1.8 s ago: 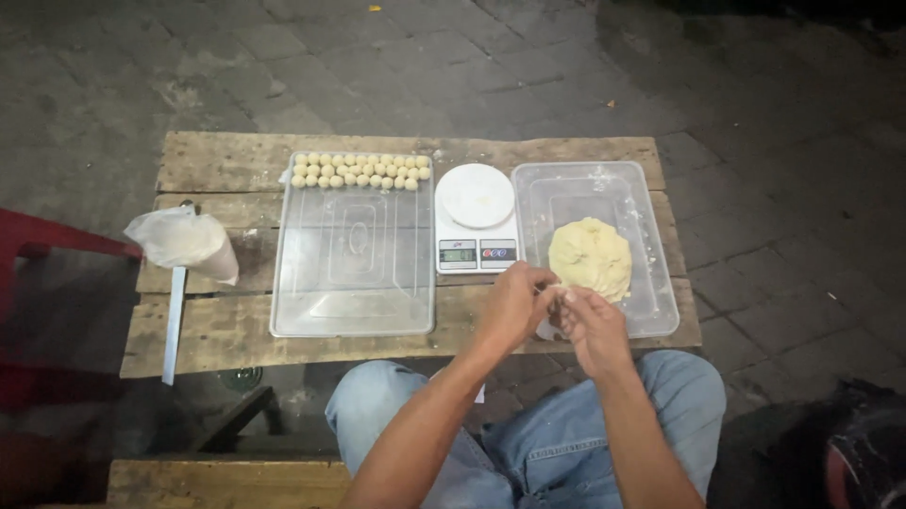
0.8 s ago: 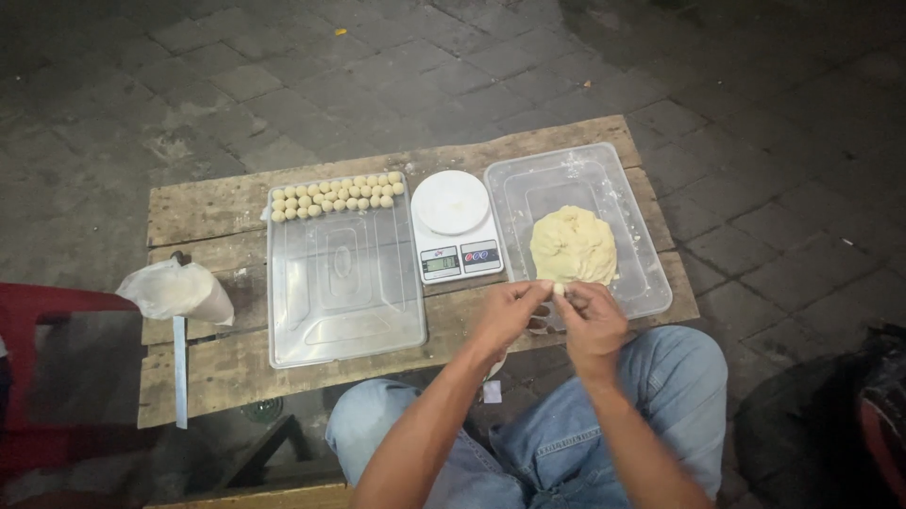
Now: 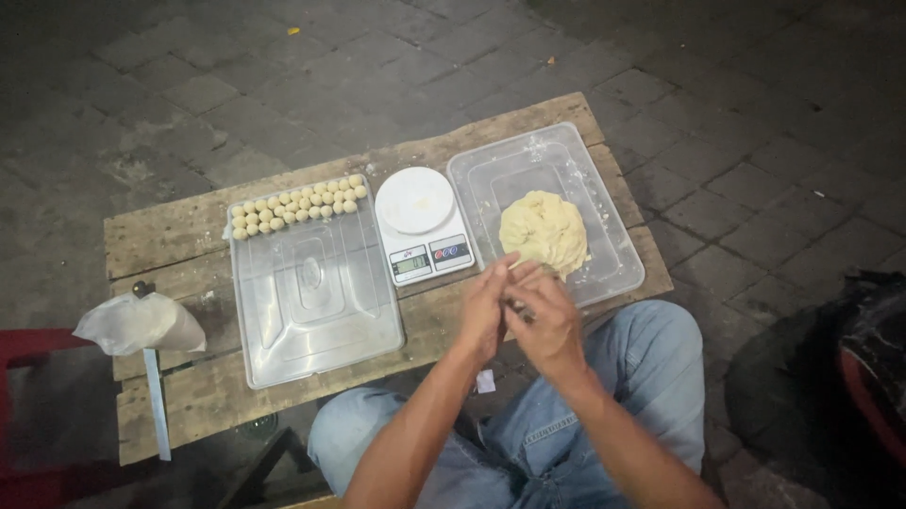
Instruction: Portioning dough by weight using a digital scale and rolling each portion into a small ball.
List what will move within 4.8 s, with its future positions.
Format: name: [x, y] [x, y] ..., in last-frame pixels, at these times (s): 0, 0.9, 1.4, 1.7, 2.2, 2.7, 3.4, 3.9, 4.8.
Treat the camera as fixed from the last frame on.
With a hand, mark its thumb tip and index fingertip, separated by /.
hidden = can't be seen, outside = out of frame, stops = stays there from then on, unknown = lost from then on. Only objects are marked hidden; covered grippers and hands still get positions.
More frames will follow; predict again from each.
small dough ball: hidden hidden hidden hidden hidden hidden [377, 220] [344, 206] [362, 203]
left hand: [501, 267]/[517, 254] [488, 264]/[466, 252] [483, 259]/[504, 271] [457, 325]/[436, 265] [536, 301]/[551, 296] [529, 298]/[522, 287] [394, 214]/[383, 207] [347, 213]/[343, 197] [356, 210]/[354, 193]
right hand: [504, 308]/[507, 288] [450, 276]/[460, 228] [459, 280]/[444, 230] [435, 360]/[412, 297] [506, 320]/[496, 270] [500, 337]/[482, 274] [659, 234]/[643, 225] [694, 244]/[668, 231] [690, 242]/[659, 236]

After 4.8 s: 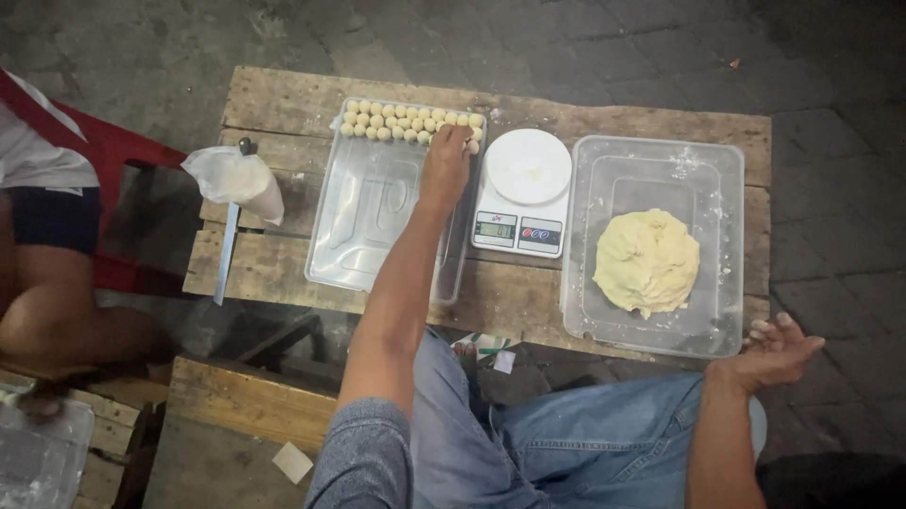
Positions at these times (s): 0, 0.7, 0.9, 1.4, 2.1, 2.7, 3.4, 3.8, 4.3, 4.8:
small dough ball: hidden hidden hidden hidden hidden [648, 310] [628, 332] [608, 262] [531, 166] [532, 167]
left hand: [464, 151]/[470, 132] [468, 150]/[462, 131] [535, 195]/[534, 192] [594, 348]/[599, 335] [601, 338]/[599, 339] [596, 342]/[594, 342] [601, 337]/[599, 333] [564, 354]/[562, 359] [568, 358]/[567, 364] [570, 359]/[565, 358]
right hand: [819, 344]/[780, 319] [806, 335]/[778, 314] [785, 327]/[781, 314] [701, 315]/[702, 306] [626, 301]/[673, 285] [645, 315]/[655, 305] [627, 334]/[646, 323] [602, 261]/[624, 249] [529, 164]/[543, 151] [544, 169]/[541, 162]

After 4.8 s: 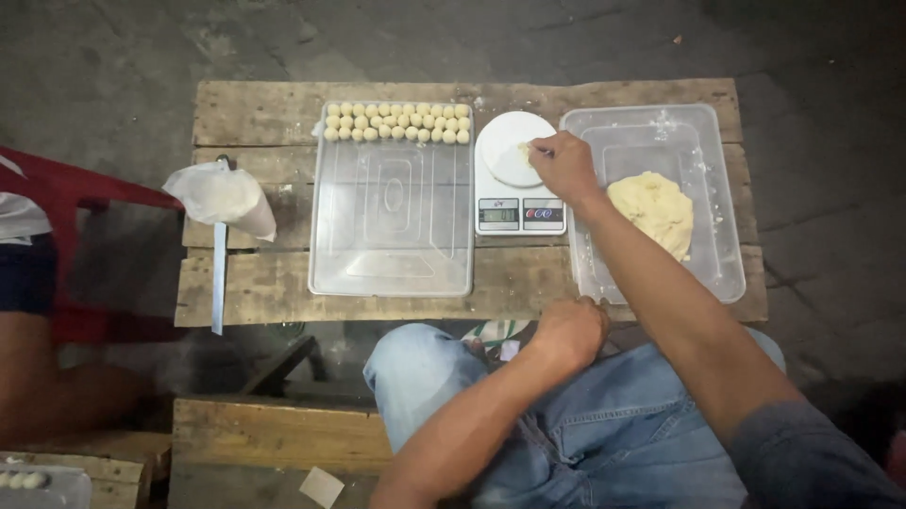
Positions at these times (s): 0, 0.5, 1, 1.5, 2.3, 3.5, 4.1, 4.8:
left hand: [592, 332]/[586, 332] [589, 332]/[584, 339] [589, 338]/[585, 344] [576, 319]/[573, 327] [518, 194]/[534, 185] [570, 228]/[597, 216] [577, 230]/[600, 221] [570, 220]/[584, 220]
right hand: [536, 150]/[531, 144] [553, 138]/[556, 127] [695, 245]/[696, 234] [582, 204]/[591, 181] [540, 231]/[545, 220] [579, 273]/[578, 209] [572, 245]/[565, 190] [557, 246]/[549, 187]

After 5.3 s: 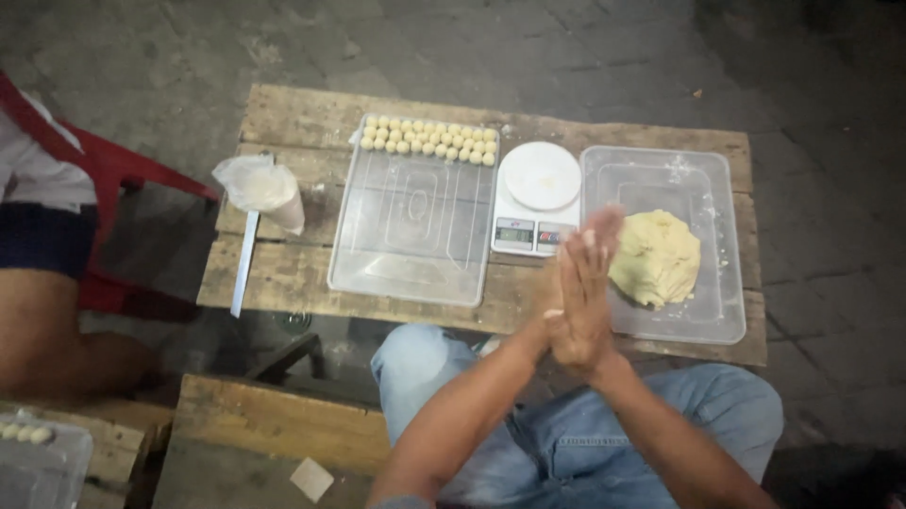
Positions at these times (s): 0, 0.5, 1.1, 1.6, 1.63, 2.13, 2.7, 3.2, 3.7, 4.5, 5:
small dough piece: hidden hidden hidden hidden hidden hidden hidden hidden hidden [659, 291] [650, 322]
left hand: [566, 236]/[587, 211] [617, 255]/[615, 239] [587, 271]/[586, 263] [378, 176]/[371, 162] [375, 176]/[367, 161] [368, 165]/[354, 141] [413, 200]/[401, 173] [800, 419]/[801, 421] [692, 327]/[706, 270] [616, 330]/[616, 323] [612, 330]/[619, 319]
right hand: [555, 309]/[562, 245] [589, 267]/[588, 221] [632, 269]/[622, 222] [700, 369]/[707, 351] [696, 368]/[705, 350] [697, 363]/[699, 345] [699, 362]/[705, 347] [707, 395]/[754, 350] [695, 336]/[703, 330] [652, 295]/[662, 289] [638, 334]/[648, 323]

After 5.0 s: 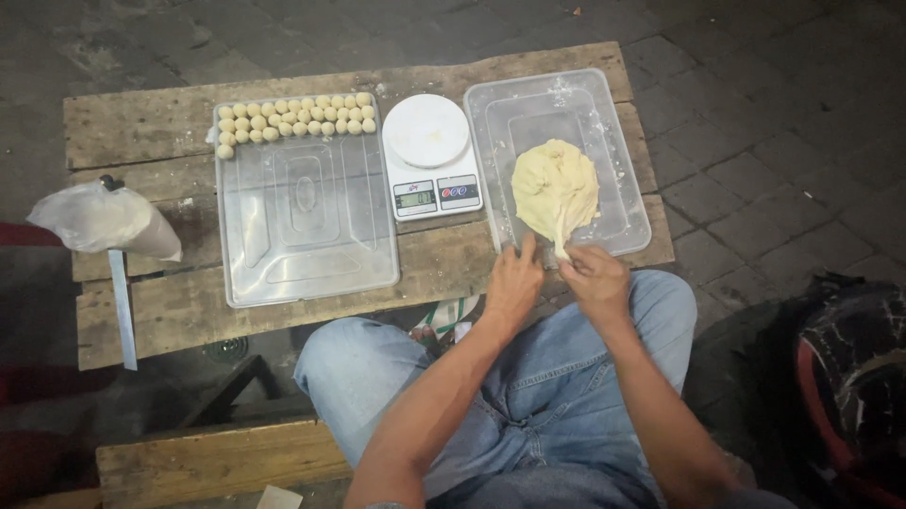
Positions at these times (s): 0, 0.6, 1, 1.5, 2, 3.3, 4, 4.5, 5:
small dough piece: [562, 250] [546, 246] [559, 233] [509, 141] [455, 140] [427, 135] stops
tiny pinch of dough: hidden hidden hidden hidden hidden hidden hidden [557, 228] [525, 219]
left hand: [531, 267]/[536, 255] [544, 260]/[540, 239] [527, 232]/[518, 221] [467, 216]/[454, 211] [492, 269]/[481, 262] [495, 284]/[498, 289] [521, 300]/[523, 268] [533, 295]/[522, 267] [531, 297]/[524, 268]
right hand: [555, 264]/[561, 252] [569, 264]/[554, 250] [557, 242]/[565, 229] [517, 147]/[525, 139] [459, 141]/[464, 134] [463, 122]/[457, 108] [557, 230]/[573, 212] [548, 230]/[557, 223] [531, 229]/[531, 220]

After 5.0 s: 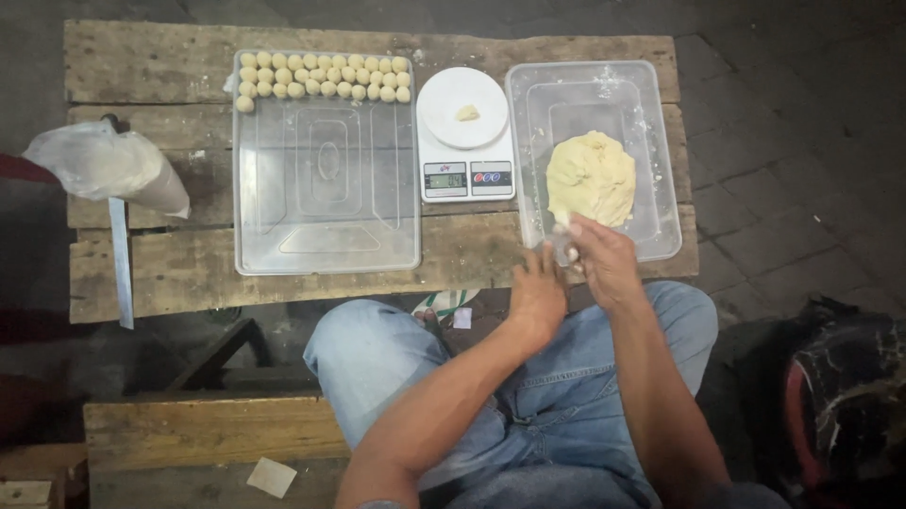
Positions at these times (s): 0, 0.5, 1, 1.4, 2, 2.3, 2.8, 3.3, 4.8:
small dough piece: [466, 113] [466, 113] [466, 113] [466, 113] [466, 113] [466, 113] [495, 137] hidden hidden
tiny pinch of dough: [562, 218] [478, 115] hidden hidden hidden hidden hidden hidden hidden
left hand: [555, 298]/[551, 267] [548, 296]/[546, 281] [550, 296]/[549, 282] [543, 301]/[544, 281] [549, 297]/[539, 291] [512, 261]/[510, 272] [479, 164]/[464, 157] [537, 195]/[558, 207] [555, 216]/[575, 190]
right hand: [568, 229]/[567, 219] [483, 117]/[483, 107] [491, 118]/[483, 101] [592, 162]/[604, 153] [573, 220]/[590, 207] [476, 131]/[498, 112] [491, 140]/[500, 130] [540, 211]/[528, 163] [521, 239]/[517, 164]

